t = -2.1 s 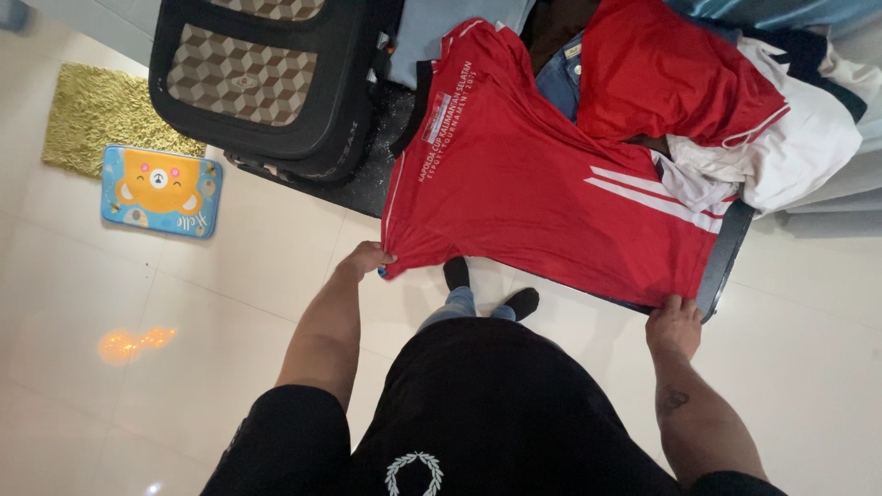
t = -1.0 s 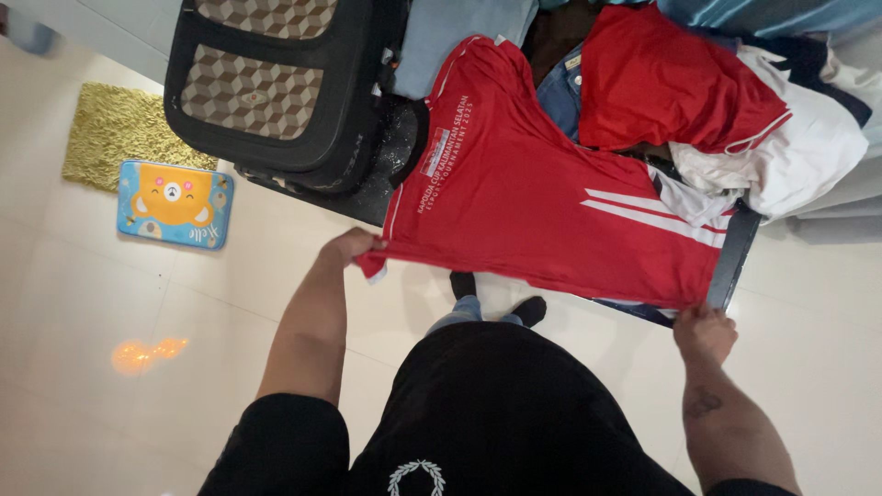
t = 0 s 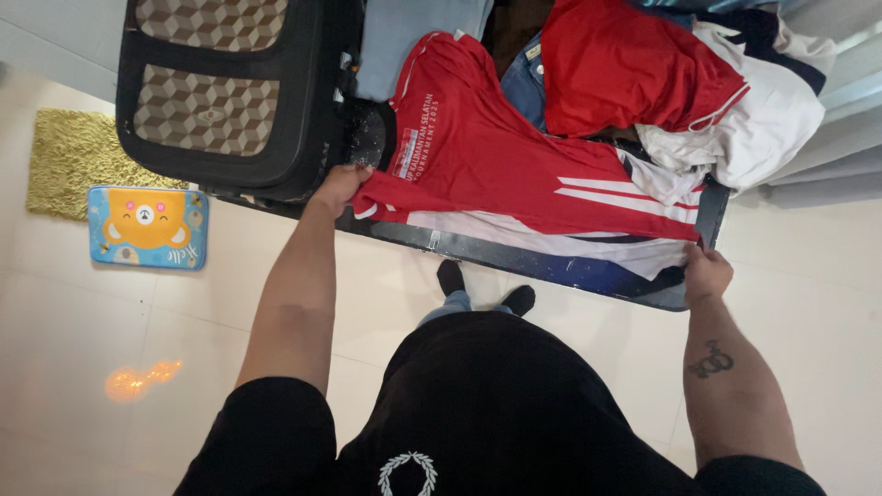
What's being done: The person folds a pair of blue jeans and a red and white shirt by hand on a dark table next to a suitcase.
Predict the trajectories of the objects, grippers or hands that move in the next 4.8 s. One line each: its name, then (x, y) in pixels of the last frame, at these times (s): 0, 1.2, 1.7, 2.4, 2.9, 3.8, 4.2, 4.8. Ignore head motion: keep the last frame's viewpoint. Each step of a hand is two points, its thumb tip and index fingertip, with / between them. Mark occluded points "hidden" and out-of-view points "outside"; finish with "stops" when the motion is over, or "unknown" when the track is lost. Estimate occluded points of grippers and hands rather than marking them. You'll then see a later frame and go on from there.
left hand: (370, 168)/(376, 173) (380, 189)/(371, 183) (376, 191)/(368, 190) (387, 195)/(374, 193) (391, 189)/(381, 197) (369, 187)/(360, 193) (361, 189)/(354, 195) (347, 204)/(338, 205)
right hand: (688, 240)/(689, 250) (666, 231)/(676, 242) (679, 230)/(684, 228) (656, 238)/(671, 245) (673, 225)/(677, 234) (707, 219)/(692, 229) (681, 225)/(689, 236) (672, 236)/(679, 244)

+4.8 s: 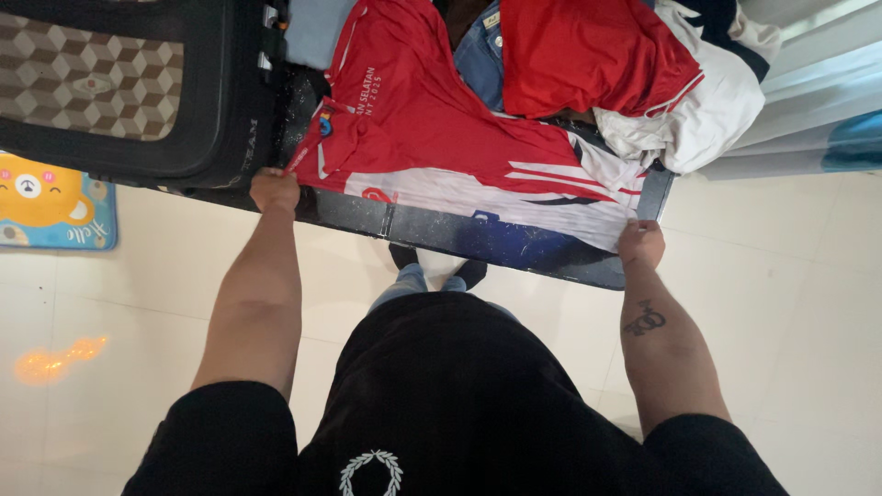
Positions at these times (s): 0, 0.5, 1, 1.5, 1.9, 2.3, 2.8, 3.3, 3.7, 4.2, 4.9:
left hand: (294, 175)/(284, 176) (302, 182)/(287, 166) (376, 180)/(370, 128) (363, 153)/(363, 141) (362, 132)/(359, 122) (363, 111)/(359, 108) (328, 167)/(300, 149) (313, 173)/(300, 166) (304, 164)/(297, 163) (300, 165)/(296, 164) (312, 164)/(319, 180)
right hand: (630, 217)/(636, 225) (621, 216)/(631, 209) (617, 220)/(615, 210) (610, 211)/(619, 208) (612, 207)/(617, 202) (618, 187)/(620, 184) (604, 216)/(623, 225) (617, 228)/(622, 235) (608, 222)/(617, 229) (632, 225)/(640, 225) (570, 214)/(553, 249)

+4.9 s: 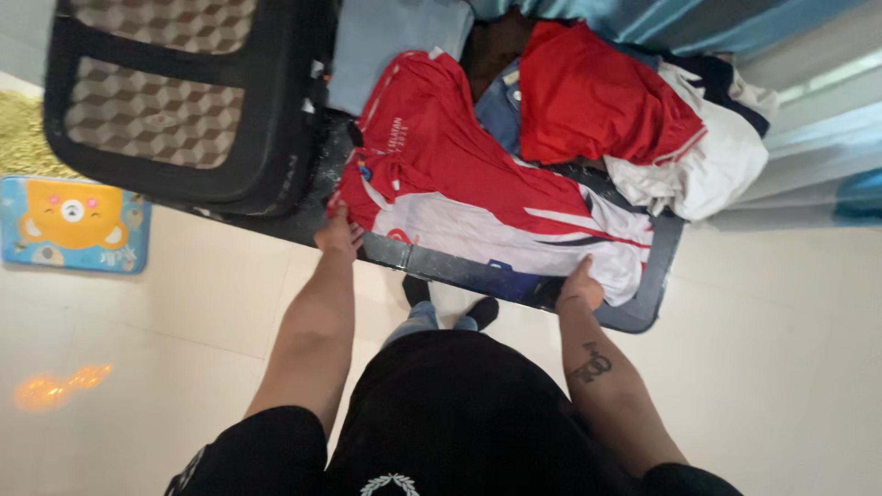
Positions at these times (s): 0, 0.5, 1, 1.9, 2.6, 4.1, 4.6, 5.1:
red and white shirt: (485, 197) (484, 196) (482, 197) (483, 202) (480, 215) (490, 215) stops
left hand: (345, 201)/(349, 216) (334, 204)/(336, 207) (331, 199)/(329, 197) (332, 200)/(325, 196) (316, 224)/(312, 216) (388, 213)/(384, 212) (372, 214)/(388, 218) (366, 214)/(362, 216)
right hand: (590, 255)/(573, 288) (600, 273)/(600, 269) (629, 264)/(627, 245) (634, 272)/(635, 266) (633, 283)/(641, 278) (432, 215)/(436, 213) (411, 205)/(415, 209) (422, 229)/(422, 236)

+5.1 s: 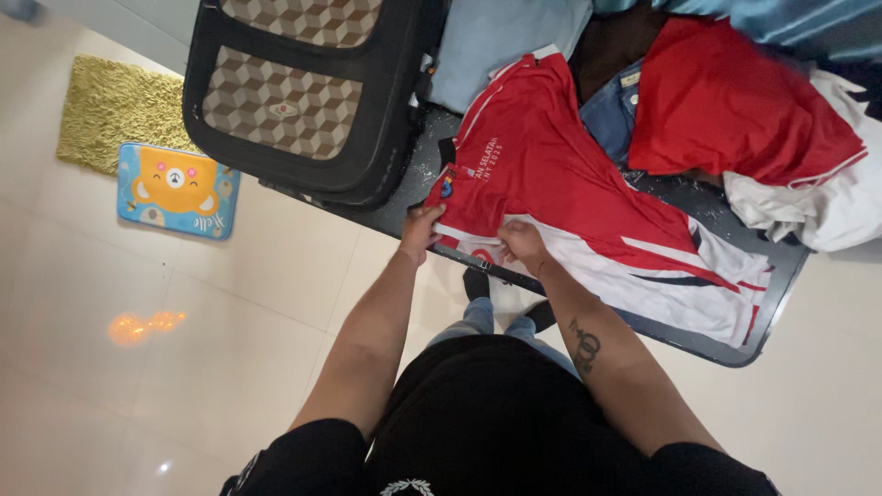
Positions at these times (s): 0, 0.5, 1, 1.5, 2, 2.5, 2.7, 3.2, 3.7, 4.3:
red and white shirt: (572, 223) (574, 223) (578, 224) (580, 224) (593, 228) (594, 226) (594, 227) (580, 221) (592, 232) (590, 233)
left hand: (442, 209)/(437, 210) (447, 209)/(439, 207) (444, 214)/(436, 191) (477, 239)/(478, 193) (482, 244)/(480, 188) (482, 247)/(478, 187) (475, 245)/(472, 184) (460, 224)/(457, 183) (519, 135)/(518, 111) (529, 106)/(524, 69)
right hand: (499, 230)/(498, 238) (493, 224)/(504, 251) (501, 233)/(520, 228) (490, 248)/(492, 210) (529, 261)/(543, 224) (616, 275)/(641, 242) (659, 275)/(697, 250) (716, 274)/(745, 264) (746, 251)/(792, 237) (760, 242)/(763, 241)

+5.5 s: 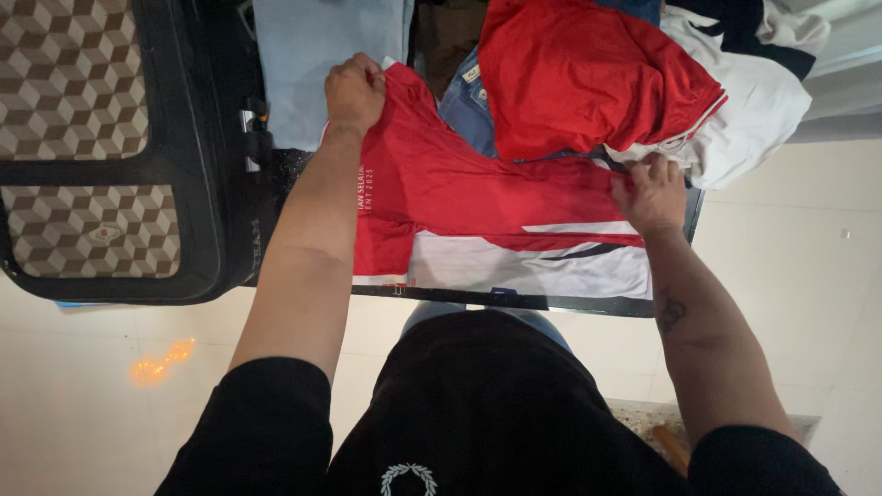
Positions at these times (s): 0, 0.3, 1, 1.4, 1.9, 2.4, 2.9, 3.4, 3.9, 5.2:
red and white shirt: (482, 223) (476, 222) (478, 218) (477, 206) (488, 207) (491, 208) (493, 214) (498, 209) (500, 212) (490, 216)
left hand: (380, 78)/(375, 75) (369, 68)/(363, 66) (350, 74)/(362, 54) (365, 102)/(367, 103) (372, 180)/(359, 155) (384, 207)/(358, 159) (373, 205)/(366, 199) (376, 200)/(341, 166) (347, 188)/(348, 187) (354, 241)/(353, 232)
right hand: (617, 183)/(629, 165) (625, 181)/(632, 175) (647, 169)/(648, 157) (649, 172)/(655, 160) (651, 193)/(652, 178) (651, 207)/(650, 195) (657, 214)/(653, 208) (655, 222)/(655, 213) (659, 219)/(660, 209) (650, 228)/(655, 219)

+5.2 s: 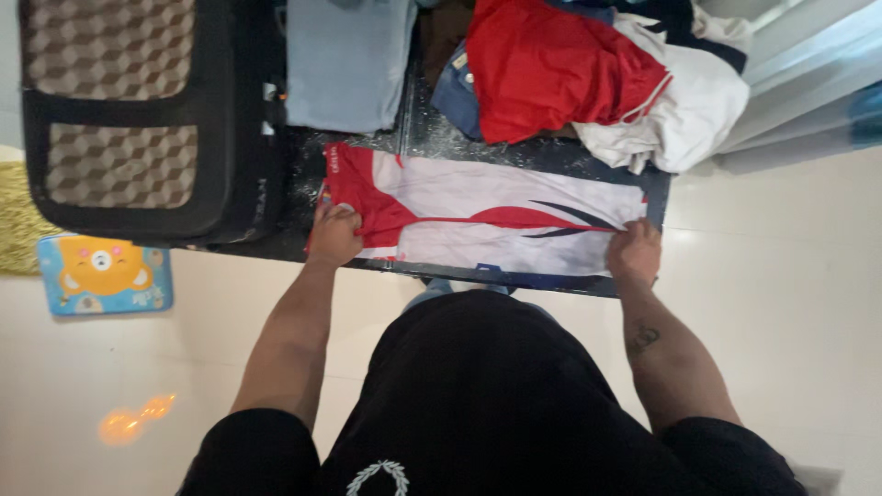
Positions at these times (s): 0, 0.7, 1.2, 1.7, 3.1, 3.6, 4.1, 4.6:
red and white shirt: (480, 218) (477, 216) (482, 217) (476, 217) (482, 208) (475, 208) (478, 206) (465, 204)
left hand: (357, 236)/(357, 227) (385, 213)/(368, 202) (405, 231)/(415, 223) (416, 210)/(405, 180) (407, 220)/(378, 161) (392, 243)/(366, 190) (366, 252)/(366, 227) (363, 255)/(362, 242)
right hand: (621, 233)/(625, 226) (558, 209)/(568, 185) (498, 224)/(504, 191) (529, 220)/(549, 187) (571, 212)/(611, 179) (570, 212)/(606, 185) (532, 207)/(545, 178) (409, 238)/(402, 208)

